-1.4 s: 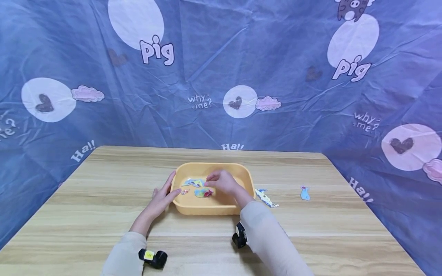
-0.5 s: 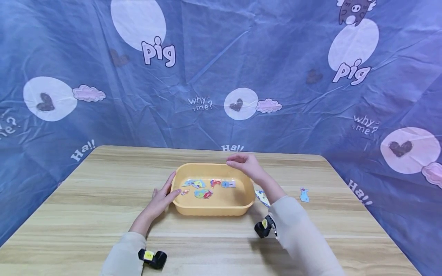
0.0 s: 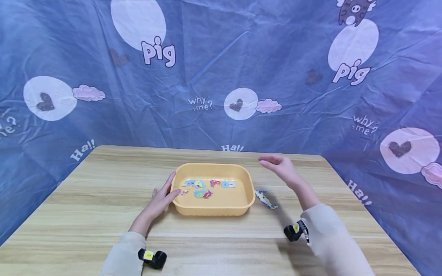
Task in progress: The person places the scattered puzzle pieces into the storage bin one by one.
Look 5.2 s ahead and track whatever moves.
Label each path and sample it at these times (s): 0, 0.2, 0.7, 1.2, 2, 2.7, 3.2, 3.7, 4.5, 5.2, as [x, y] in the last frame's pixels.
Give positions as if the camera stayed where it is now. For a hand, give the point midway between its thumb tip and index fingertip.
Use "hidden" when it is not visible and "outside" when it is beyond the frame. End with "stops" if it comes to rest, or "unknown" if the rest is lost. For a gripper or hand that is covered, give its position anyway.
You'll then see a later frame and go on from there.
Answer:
light blue puzzle piece with pink tip: [304, 196] [304, 196] [304, 196] [304, 196] [304, 194] [304, 193] [303, 193] [302, 193] [291, 183] [282, 174]
right hand: [265, 161] [276, 162] [299, 173] [311, 185] [310, 202] [309, 201] [311, 202] [312, 203] [302, 187] [292, 178]

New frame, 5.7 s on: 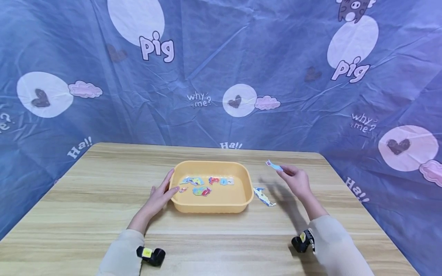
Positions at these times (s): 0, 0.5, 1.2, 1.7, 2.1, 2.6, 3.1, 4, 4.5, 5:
light blue puzzle piece with pink tip: [275, 166] [264, 161] [244, 158] [233, 162] [228, 165] [222, 172] [220, 178] [219, 182] [220, 185] [220, 188]
right hand: [284, 169] [273, 164] [253, 161] [242, 165] [237, 168] [231, 175] [229, 180] [228, 186] stops

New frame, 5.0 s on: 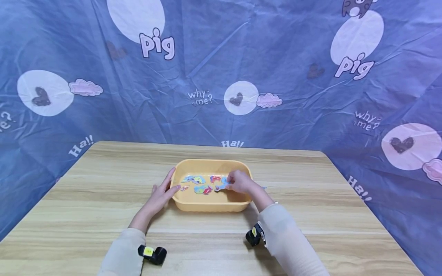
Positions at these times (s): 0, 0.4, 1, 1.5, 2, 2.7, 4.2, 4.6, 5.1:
white and blue fish-shaped puzzle piece: [262, 196] [262, 196] [262, 196] [262, 196] [262, 196] [262, 193] [262, 193] [263, 193] [264, 185]
right hand: [231, 187] [230, 187] [235, 175] [252, 170] [269, 178] [272, 202] [272, 204] [274, 202] [274, 192]

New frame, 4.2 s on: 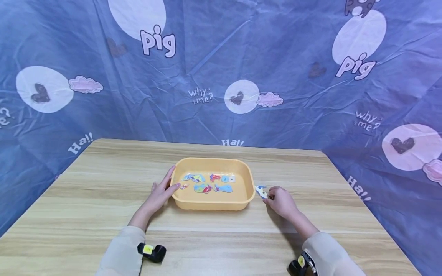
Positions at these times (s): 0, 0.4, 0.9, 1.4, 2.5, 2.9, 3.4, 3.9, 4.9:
white and blue fish-shaped puzzle piece: [262, 192] [263, 192] [264, 184] [264, 176] [242, 164] [228, 164] [213, 168] [202, 173] [193, 185]
right hand: [272, 204] [274, 202] [274, 192] [273, 182] [252, 168] [238, 168] [223, 172] [213, 176] [203, 189]

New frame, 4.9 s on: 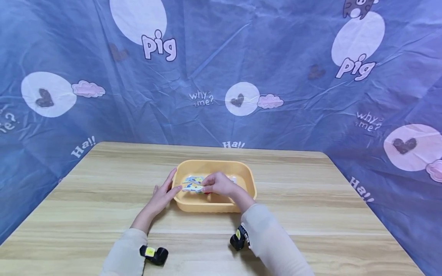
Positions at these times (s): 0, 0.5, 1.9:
white and blue fish-shaped puzzle piece: [195, 187] [194, 192] [193, 200]
right hand: [204, 191] [204, 195] [201, 202]

